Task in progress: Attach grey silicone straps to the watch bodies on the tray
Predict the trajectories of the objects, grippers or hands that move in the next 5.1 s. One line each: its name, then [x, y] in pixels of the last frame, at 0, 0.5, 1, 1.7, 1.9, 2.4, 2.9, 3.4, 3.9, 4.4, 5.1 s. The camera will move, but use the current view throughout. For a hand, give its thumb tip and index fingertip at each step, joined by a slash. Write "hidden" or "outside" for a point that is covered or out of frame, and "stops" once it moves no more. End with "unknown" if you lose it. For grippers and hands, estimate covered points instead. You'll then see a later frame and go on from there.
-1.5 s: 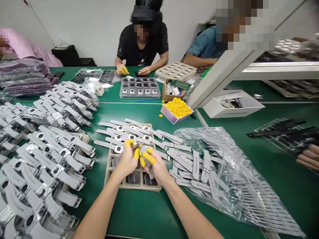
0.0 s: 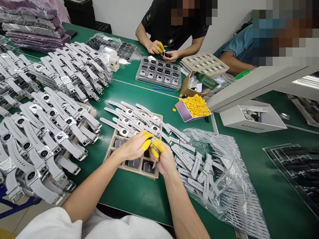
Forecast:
square smartwatch body: [151, 141] [123, 122] [148, 140] [151, 140] [149, 141] [149, 139] [148, 141] [153, 149] stops
square smartwatch body: [136, 147] [136, 147] [136, 147] [136, 147] [136, 147] [136, 147] [136, 147] [136, 147] [138, 144] [143, 129] [148, 136]
grey perforated silicone strap: [155, 155] [136, 134] [147, 156] [150, 159] [149, 160] [147, 161] [137, 135] [116, 121] stops
grey silicone buckle strap: hidden [146, 144] [156, 143] [157, 143] [155, 142] [157, 147] [161, 148] [172, 147] stops
grey perforated silicone strap: hidden hidden hidden hidden hidden hidden hidden hidden [184, 130] [176, 157] [160, 158]
left hand: [148, 141]/[156, 138] [133, 119]/[129, 119] [143, 143]/[157, 136] [149, 144]/[157, 137] [147, 149]/[152, 142] [151, 145]/[155, 135] [128, 133]/[136, 134] [140, 140]/[140, 139] [134, 144]/[136, 144] [145, 133]/[145, 129] [145, 138]/[157, 133]
right hand: [154, 140]/[155, 147] [148, 142]/[145, 149] [150, 142]/[149, 146] [152, 142]/[154, 150] [151, 142]/[152, 152] [151, 143]/[152, 149] [162, 152]/[168, 158] [177, 142]/[178, 143] [187, 135]/[187, 135] [182, 134]/[169, 141] [155, 140]/[152, 145]

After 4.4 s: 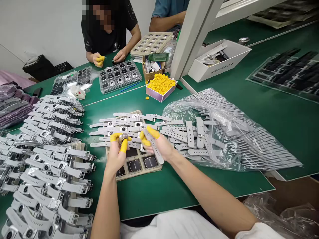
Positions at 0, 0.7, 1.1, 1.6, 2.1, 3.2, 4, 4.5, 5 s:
square smartwatch body: [123, 138] [131, 140] [134, 140] [130, 141] [105, 137] [132, 140] [135, 141] stops
grey perforated silicone strap: [154, 147] [145, 155] [148, 154] [144, 152] [120, 143] [139, 157] [141, 158] [141, 157] hidden
grey silicone buckle strap: hidden hidden hidden hidden [133, 149] [137, 141] [139, 141] [140, 143] [140, 145]
left hand: [125, 141]/[124, 137] [129, 144]/[135, 135] [131, 144]/[137, 136] [132, 143]/[133, 136] [105, 134]/[104, 136] [130, 144]/[135, 135] [130, 145]/[137, 135] [132, 145]/[138, 134] [134, 148]/[138, 139]
right hand: [146, 127]/[144, 136] [132, 143]/[135, 147] [133, 142]/[138, 145] [132, 140]/[137, 145] [129, 147]/[134, 154] [132, 144]/[137, 146] [133, 145]/[137, 148] [134, 142]/[139, 146] [132, 144]/[138, 148]

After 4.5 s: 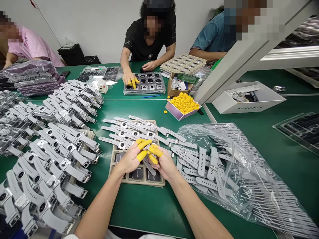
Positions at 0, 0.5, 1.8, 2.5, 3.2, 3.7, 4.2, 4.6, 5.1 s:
square smartwatch body: [147, 147] [146, 150] [136, 146] [137, 156] [137, 156] [137, 156] hidden hidden hidden
square smartwatch body: [119, 157] [119, 157] [119, 157] [119, 157] [120, 155] [122, 150] [142, 152] [145, 151] [148, 153]
grey perforated silicone strap: [149, 165] hidden [108, 141] [121, 149] [121, 149] hidden hidden hidden hidden
grey silicone buckle strap: [154, 151] [152, 153] [146, 152] [151, 162] [151, 162] [151, 162] hidden hidden hidden
grey perforated silicone strap: hidden hidden hidden hidden hidden [163, 145] [148, 166] [146, 161] [149, 162]
left hand: [144, 150]/[153, 142] [144, 154]/[150, 147] [120, 148]/[126, 148] [118, 158]/[120, 153] [117, 159]/[119, 157] [124, 151]/[124, 149] [136, 157]/[147, 148] [137, 158]/[147, 149] [141, 158]/[148, 153]
right hand: [148, 148]/[151, 154] [145, 150]/[149, 155] [150, 157]/[147, 157] [181, 138]/[182, 135] unknown

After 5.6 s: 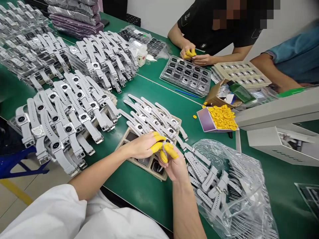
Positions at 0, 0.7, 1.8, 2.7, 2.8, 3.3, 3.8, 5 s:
square smartwatch body: [162, 143] [149, 125] [159, 138] [158, 140] [159, 139] [162, 139] [164, 137] [139, 134]
grey perforated silicone strap: [165, 151] [154, 152] [154, 156] [153, 157] [153, 156] [154, 155] [151, 154] [121, 123]
grey silicone buckle strap: hidden [170, 145] [170, 143] [169, 145] [171, 144] [173, 145] [174, 145] [149, 144]
left hand: [160, 145]/[167, 143] [155, 126]/[153, 124] [154, 140]/[168, 137] [150, 142]/[167, 138] [151, 141]/[167, 138] [159, 141]/[170, 136] [158, 140]/[165, 135] [75, 105]/[77, 98]
right hand: [165, 144]/[164, 151] [166, 144]/[163, 149] [167, 142]/[164, 145] [162, 143]/[160, 146] [163, 143]/[161, 146] [167, 142]/[165, 145] [167, 140]/[164, 142] [163, 125]/[161, 122]

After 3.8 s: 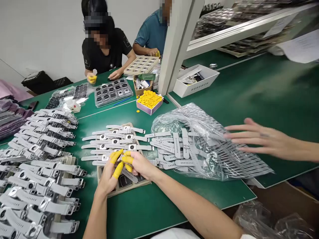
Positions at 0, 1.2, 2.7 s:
square smartwatch body: [120, 158] [103, 173] hidden
grey perforated silicone strap: [130, 175] [91, 173] [91, 173]
grey silicone buckle strap: [126, 159] [116, 173] hidden
left hand: [120, 163]/[123, 153] [10, 218]/[14, 208] [17, 150]/[26, 146]
right hand: [119, 160]/[122, 161] [113, 150]/[114, 146] [60, 111]/[70, 111]

